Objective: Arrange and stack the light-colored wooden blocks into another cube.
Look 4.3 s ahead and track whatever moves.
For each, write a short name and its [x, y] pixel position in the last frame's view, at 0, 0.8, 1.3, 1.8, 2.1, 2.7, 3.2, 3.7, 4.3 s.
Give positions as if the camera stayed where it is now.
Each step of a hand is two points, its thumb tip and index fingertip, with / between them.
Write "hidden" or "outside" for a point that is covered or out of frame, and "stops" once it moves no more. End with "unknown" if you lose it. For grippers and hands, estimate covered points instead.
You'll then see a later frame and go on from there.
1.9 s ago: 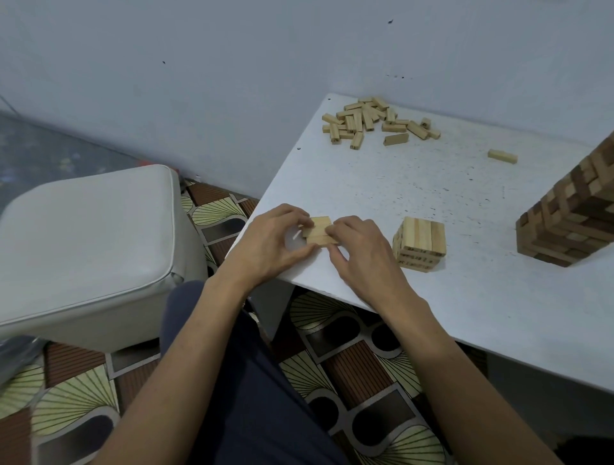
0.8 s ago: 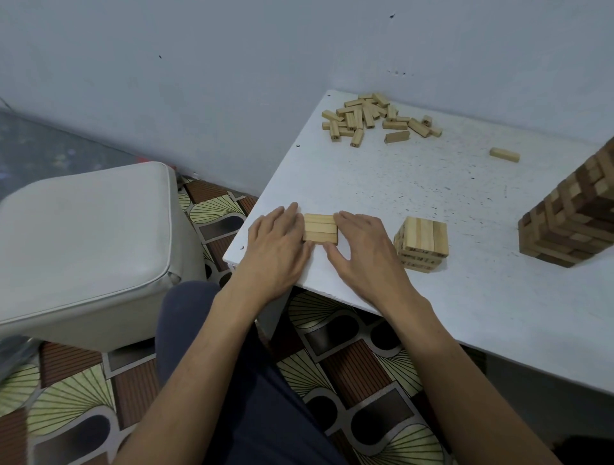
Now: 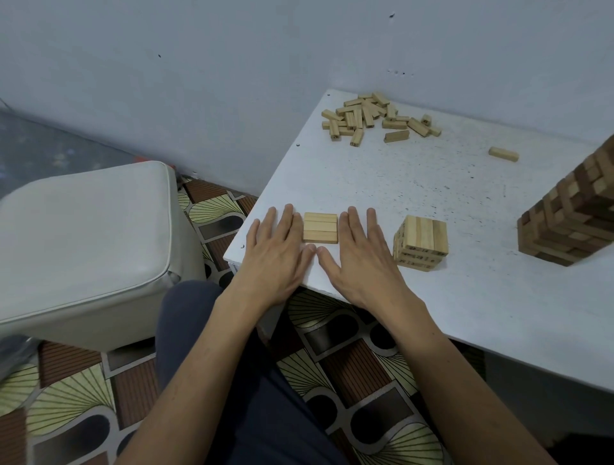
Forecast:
row of three light wooden blocks: [320, 227] [320, 226] [396, 210] [430, 226] stops
left hand: [313, 242]/[297, 211] [318, 241]/[310, 179] [385, 226]/[386, 149] [422, 241]/[425, 169] [429, 243]/[426, 177] [402, 217]/[397, 199] [411, 220]/[402, 201] [410, 221]/[400, 204] [436, 257]/[411, 179]
right hand: [321, 244]/[347, 208] [329, 237]/[328, 197] [404, 227]/[410, 166] [440, 243]/[448, 186] [441, 246]/[447, 191] [481, 224]/[462, 207] [468, 227]/[446, 209] [468, 226]/[448, 211] [437, 259]/[459, 196]

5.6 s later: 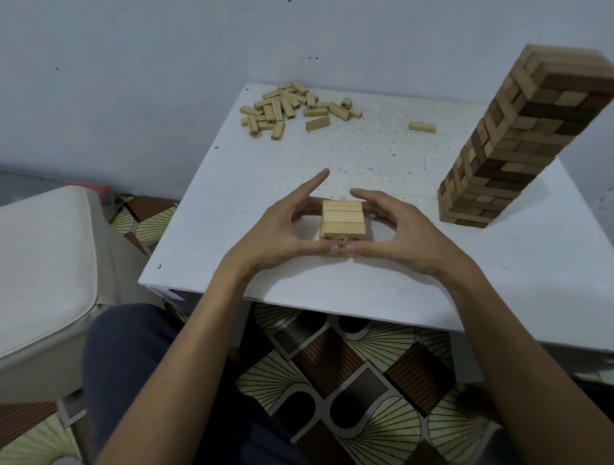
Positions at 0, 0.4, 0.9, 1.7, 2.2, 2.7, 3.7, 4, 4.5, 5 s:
left hand: [336, 247]/[326, 170] [331, 255]/[324, 175] [288, 193]/[293, 180] [318, 211]/[318, 197] [313, 209]/[318, 200] [315, 212]/[339, 200] [321, 214]/[317, 197] [321, 213]/[317, 198] [309, 207]/[305, 192] [296, 136]/[294, 124]
right hand: [347, 251]/[347, 195] [349, 258]/[347, 211] [405, 200]/[389, 179] [374, 215]/[360, 200] [374, 215]/[358, 201] [368, 214]/[355, 201] [366, 216]/[355, 200] [369, 217]/[358, 200] [398, 206]/[385, 192] [359, 122]/[353, 117]

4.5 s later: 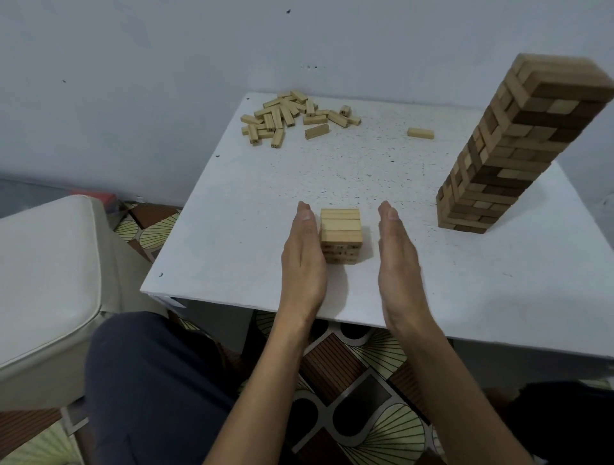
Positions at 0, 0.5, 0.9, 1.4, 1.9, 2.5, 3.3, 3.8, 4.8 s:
row of three light wooden blocks: hidden hidden hidden hidden [311, 137] [327, 186] [330, 186] [333, 187] [335, 185]
left hand: [307, 214]/[304, 199] [295, 143]/[293, 131] [312, 134]/[299, 122] [305, 135]/[301, 133] [296, 149]/[299, 149] [317, 181]/[316, 184] [318, 186]/[325, 179] [328, 201]/[330, 172] [331, 201]/[336, 159]
right hand: [394, 212]/[382, 198] [356, 129]/[350, 124] [339, 124]/[338, 112] [342, 124]/[338, 128] [334, 133]/[339, 136] [340, 192]/[342, 189] [345, 175]/[337, 175] [346, 197]/[337, 178] [338, 199]/[335, 167]

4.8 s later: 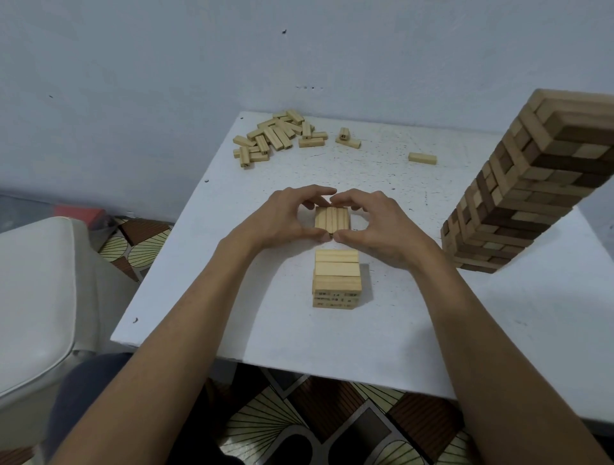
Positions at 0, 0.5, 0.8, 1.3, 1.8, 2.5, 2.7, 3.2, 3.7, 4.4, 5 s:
row of three light wooden blocks: [332, 220] [338, 207] [343, 249] [338, 265] stops
left hand: [327, 235]/[333, 190] [334, 225]/[338, 157] [338, 266]/[343, 191] [334, 283]/[342, 212] [334, 292]/[342, 214] [334, 262]/[326, 202] [287, 250]/[297, 220] [307, 268]/[308, 238] [315, 270]/[311, 237] [313, 265]/[312, 241] [286, 251]/[287, 227]
right hand: [335, 234]/[331, 199] [341, 226]/[335, 179] [346, 267]/[336, 211] [343, 284]/[333, 227] [344, 292]/[333, 230] [352, 272]/[367, 203] [388, 274]/[376, 231] [379, 284]/[369, 242] [370, 288]/[364, 242] [367, 286]/[363, 243] [386, 276]/[389, 244]

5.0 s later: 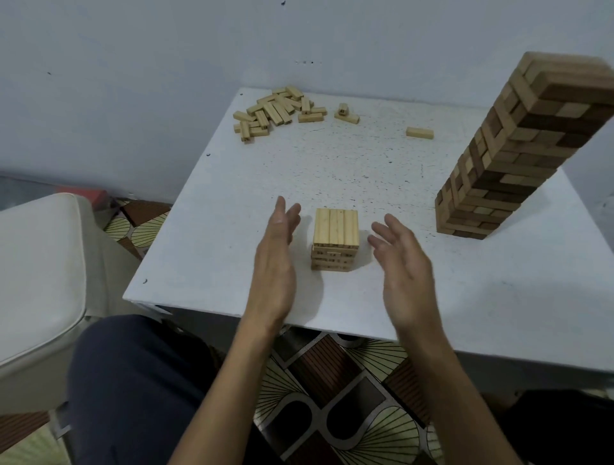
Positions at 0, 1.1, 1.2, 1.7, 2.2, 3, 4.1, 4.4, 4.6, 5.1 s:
row of three light wooden blocks: hidden hidden hidden hidden hidden hidden [340, 146] [336, 173] [340, 185] [335, 186]
left hand: [286, 212]/[287, 193] [320, 266]/[315, 192] [319, 266]/[314, 192] [318, 271]/[315, 195] [288, 191]/[297, 165] [321, 123]/[329, 102] [335, 148]/[333, 147] [323, 177]/[325, 175] [327, 189]/[327, 186] [330, 200]/[329, 177]
right hand: [380, 238]/[384, 209] [343, 269]/[346, 237] [343, 269]/[346, 237] [362, 263]/[356, 218] [389, 164]/[382, 142] [370, 119]/[377, 110] [347, 152]/[347, 148] [352, 180]/[340, 174] [352, 189]/[344, 180] [342, 191]/[337, 167]

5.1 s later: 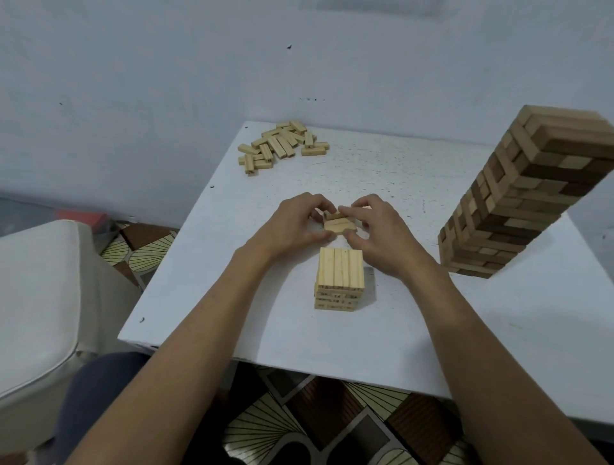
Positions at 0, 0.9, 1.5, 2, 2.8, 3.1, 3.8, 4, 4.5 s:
row of three light wooden blocks: [339, 221] [339, 221] [340, 221] [340, 221] [340, 220] [340, 207] [346, 258] [344, 262] [342, 264]
left hand: [333, 235]/[332, 212] [336, 230]/[324, 203] [328, 233]/[320, 202] [332, 231]/[324, 190] [333, 231]/[329, 181] [330, 218]/[330, 161] [330, 278]/[330, 189] [328, 282]/[331, 194] [327, 287]/[331, 201]
right hand: [346, 227]/[340, 203] [344, 232]/[353, 197] [350, 234]/[362, 204] [348, 233]/[354, 190] [348, 230]/[351, 187] [350, 219]/[354, 171] [360, 279]/[363, 215] [359, 283]/[362, 219] [359, 287]/[359, 224]

